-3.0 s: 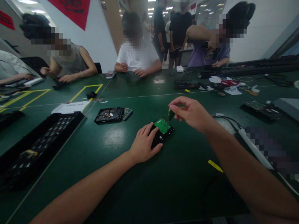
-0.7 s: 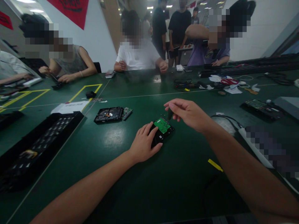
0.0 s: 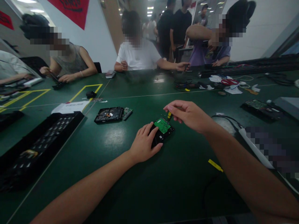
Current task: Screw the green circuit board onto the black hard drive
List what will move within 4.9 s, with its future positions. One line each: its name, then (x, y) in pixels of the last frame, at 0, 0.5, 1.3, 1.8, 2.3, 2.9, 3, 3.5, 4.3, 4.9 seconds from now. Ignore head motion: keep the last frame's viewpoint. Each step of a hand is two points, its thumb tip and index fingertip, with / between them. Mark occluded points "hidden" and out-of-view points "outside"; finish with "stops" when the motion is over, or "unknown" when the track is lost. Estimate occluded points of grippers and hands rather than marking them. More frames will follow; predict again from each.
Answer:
right hand: (167, 107)/(165, 110) (168, 105)/(167, 108) (167, 107)/(167, 109) (168, 105)/(168, 109) (169, 107)/(167, 106) (168, 109)/(168, 105) (168, 110)/(168, 107) (168, 111)/(168, 107) (172, 111)/(167, 103) (169, 108)/(168, 104)

